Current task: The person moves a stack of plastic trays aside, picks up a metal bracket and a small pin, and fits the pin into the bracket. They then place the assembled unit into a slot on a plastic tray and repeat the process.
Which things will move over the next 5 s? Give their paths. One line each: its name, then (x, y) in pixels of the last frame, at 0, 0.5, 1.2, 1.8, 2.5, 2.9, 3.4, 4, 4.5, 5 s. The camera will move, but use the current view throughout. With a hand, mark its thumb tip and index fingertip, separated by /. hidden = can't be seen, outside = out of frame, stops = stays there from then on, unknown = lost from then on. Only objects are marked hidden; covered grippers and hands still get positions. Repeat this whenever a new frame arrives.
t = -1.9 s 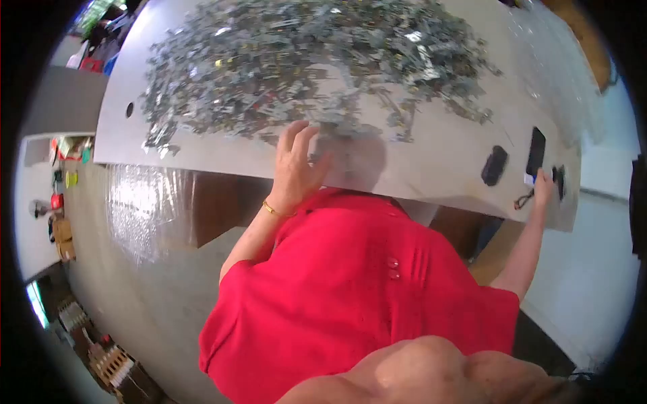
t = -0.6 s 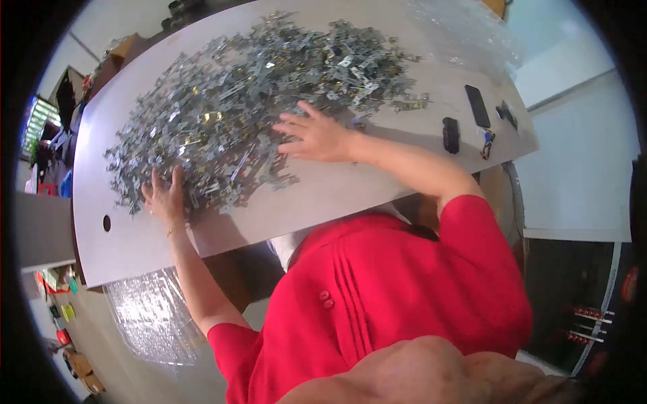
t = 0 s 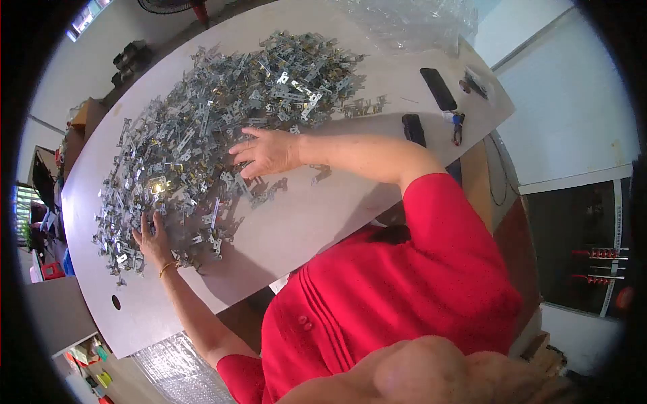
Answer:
pile of metal brackets: (217, 126) (201, 140) (199, 159) (181, 178) (185, 159) (187, 154) (179, 167) (184, 157) stops
clear slotted plastic tray: (182, 372) (182, 372) (182, 372) (182, 372) (182, 372) (182, 372) (182, 372) (182, 371) (141, 380) (142, 319)
left hand: (156, 214)/(143, 213) (155, 210)/(141, 207) (161, 260)/(143, 262) (171, 276)/(155, 274) (116, 256)/(113, 260) (124, 238)/(120, 240) (126, 262)/(118, 265) (179, 373)/(179, 373) (143, 371)/(143, 372) (136, 312)/(136, 310)
right hand: (256, 174)/(250, 173) (256, 177)/(243, 176) (323, 226)/(304, 223) (207, 271)/(189, 274) (204, 239)/(196, 242) (212, 235)/(206, 237) (212, 247)/(201, 253) (219, 257)/(206, 263) (192, 274)/(178, 282) (143, 265)/(136, 267)

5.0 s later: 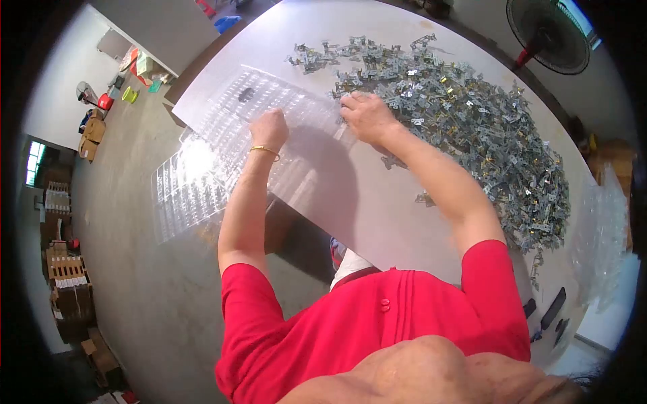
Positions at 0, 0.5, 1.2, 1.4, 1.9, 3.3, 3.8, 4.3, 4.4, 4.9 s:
pile of metal brackets: (463, 126) (463, 125) (468, 123) (469, 134) (468, 140) (460, 146) stops
clear slotted plastic tray: (268, 131) (266, 131) (264, 110) (264, 110) (264, 110) (263, 111) (269, 117) stops
stack of clear plastic trays: (600, 237) (600, 237) (600, 237) (600, 237) (600, 237) (600, 237) (599, 230) (595, 231) (592, 226) (594, 221)
left hand: (277, 122)/(277, 121) (282, 125)/(280, 125) (316, 52)/(304, 48) (342, 57)/(332, 58) (368, 66)/(359, 63) (292, 138)/(290, 135) (301, 138)/(297, 131) (297, 144)/(293, 125) (303, 144)/(298, 125) (303, 149)/(298, 131)
right hand: (353, 121)/(343, 111) (365, 108)/(355, 100) (363, 108)/(357, 101) (368, 115)/(362, 106) (367, 117)/(363, 111) (540, 256)/(546, 243) (621, 263)/(620, 260) (610, 231)/(609, 229) (610, 232)/(610, 232) (611, 238)/(612, 236)

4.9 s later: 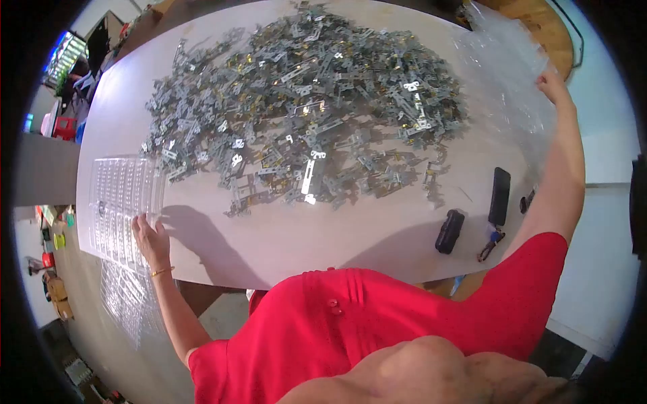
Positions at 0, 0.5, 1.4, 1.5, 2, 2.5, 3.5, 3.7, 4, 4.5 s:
stack of clear plastic trays: (508, 76) (513, 81) (516, 157) stops
small clear pin packet: hidden hidden (303, 239) (290, 240) (281, 246) (294, 246) (343, 240) (350, 239) (369, 229) (344, 240)
small thin metal pin: hidden hidden hidden hidden (270, 249) (288, 245) (331, 237) (339, 236) (350, 234) (337, 243)
left hand: (154, 223)/(142, 213) (156, 221)/(143, 212) (291, 242)/(299, 232) (277, 246)/(285, 237) (258, 248)/(269, 244) (276, 245)/(285, 240) (328, 234)/(339, 246) (336, 232)/(347, 244) (338, 230)/(348, 243) (329, 238)/(341, 248)
right hand: (540, 83)/(540, 80) (542, 80)/(544, 78) (300, 248)/(294, 231) (293, 248)/(290, 231) (284, 254)/(280, 241) (298, 251)/(298, 245) (357, 241)/(353, 234) (369, 241)/(357, 234) (375, 229)/(365, 218) (356, 243)/(354, 232)

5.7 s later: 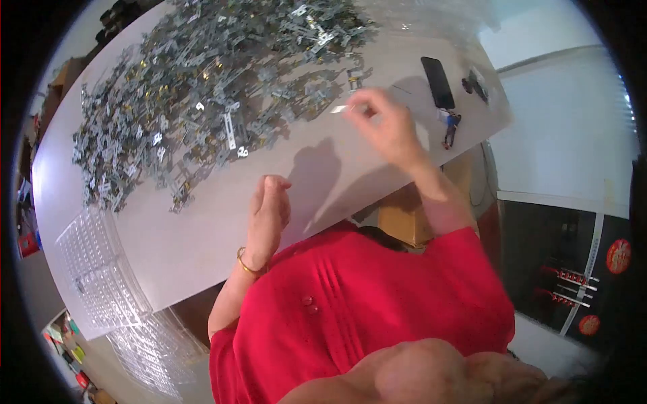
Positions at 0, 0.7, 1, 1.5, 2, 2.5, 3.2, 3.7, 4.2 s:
small clear pin packet: (341, 109) outside (478, 51) (491, 100) (483, 83) hidden hidden hidden hidden
small thin metal pin: (281, 182) (285, 183) (282, 185) (283, 186) (279, 184) hidden hidden (216, 226) hidden
left hand: (271, 177)/(287, 185) (278, 185)/(290, 185) (279, 185)/(288, 186) (278, 186)/(288, 187) (276, 183)/(283, 185) (277, 188)/(284, 190) (221, 237)/(226, 224) (257, 298)/(258, 298) (267, 279)/(268, 282)
right hand: (348, 112)/(352, 102) outside (471, 61)/(471, 60) (492, 107)/(494, 107) (489, 87)/(491, 86) (493, 68)/(491, 65) (223, 231)/(211, 225) (225, 221)/(219, 223) (237, 212)/(230, 211)

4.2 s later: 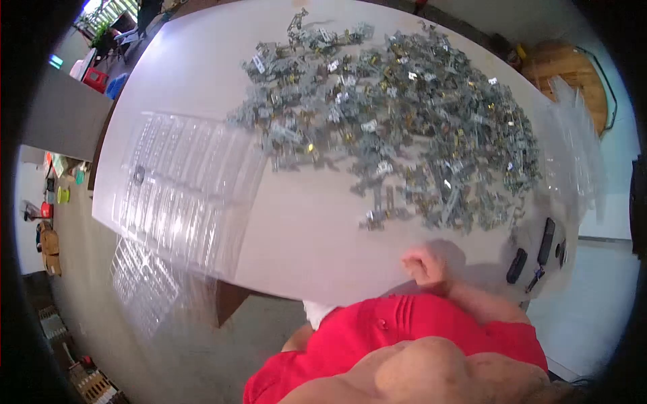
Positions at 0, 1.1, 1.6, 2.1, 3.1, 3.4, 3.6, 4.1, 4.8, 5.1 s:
small thin metal pin: hidden (409, 253) (418, 253) (407, 241) (395, 227) (392, 223) (389, 221) (386, 230) (410, 200) (407, 204)
metal bracket with brass fitting: (379, 216) (379, 216) (379, 216) (379, 216) (352, 201) (340, 227) (346, 228) (358, 236) (382, 195) (382, 201)
left hand: (333, 308)/(331, 311) (286, 324)/(278, 328) (319, 300)/(317, 301) (377, 233)/(369, 217) (352, 210)/(355, 198) (333, 220)/(349, 213) (339, 223)/(358, 224) (357, 228)/(372, 231) (386, 194)/(389, 197) (384, 200)/(390, 205)
right hand: (409, 264)/(406, 260) (416, 261)/(412, 255) (420, 260)/(416, 255) (415, 248)/(409, 241) (393, 234)/(392, 227) (373, 240)/(370, 235) (399, 224)/(399, 219) (393, 236)/(396, 231) (415, 206)/(420, 201) (411, 211)/(417, 206)

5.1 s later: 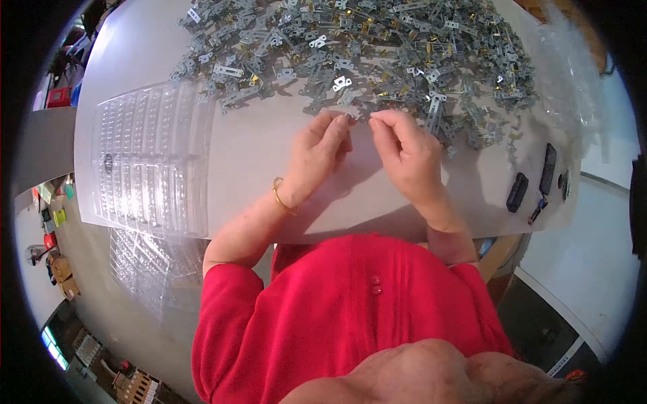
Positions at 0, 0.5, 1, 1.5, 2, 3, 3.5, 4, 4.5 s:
small thin metal pin: (366, 117) (351, 122) (363, 114) (354, 121) (357, 126) (352, 134) (369, 111) (358, 115) (347, 126)
metal bracket with brass fitting: (345, 120) (334, 120) (350, 136) (334, 120) (343, 122) (340, 138) (352, 117) (336, 115) (339, 121)
left hand: (342, 118)/(353, 123) (333, 123)/(335, 120) (353, 144)/(356, 134) (325, 114)/(342, 121) (335, 127)/(339, 125) (332, 117)/(344, 134) (328, 126)/(348, 110) (313, 114)/(336, 95) (329, 118)/(346, 117)
right hand: (374, 126)/(379, 118) (359, 129)/(364, 123) (371, 118)/(374, 114) (361, 127)/(364, 129) (365, 128)/(368, 124) (359, 141)/(361, 133) (384, 112)/(374, 113) (364, 117)/(356, 119) (355, 131)/(357, 131)

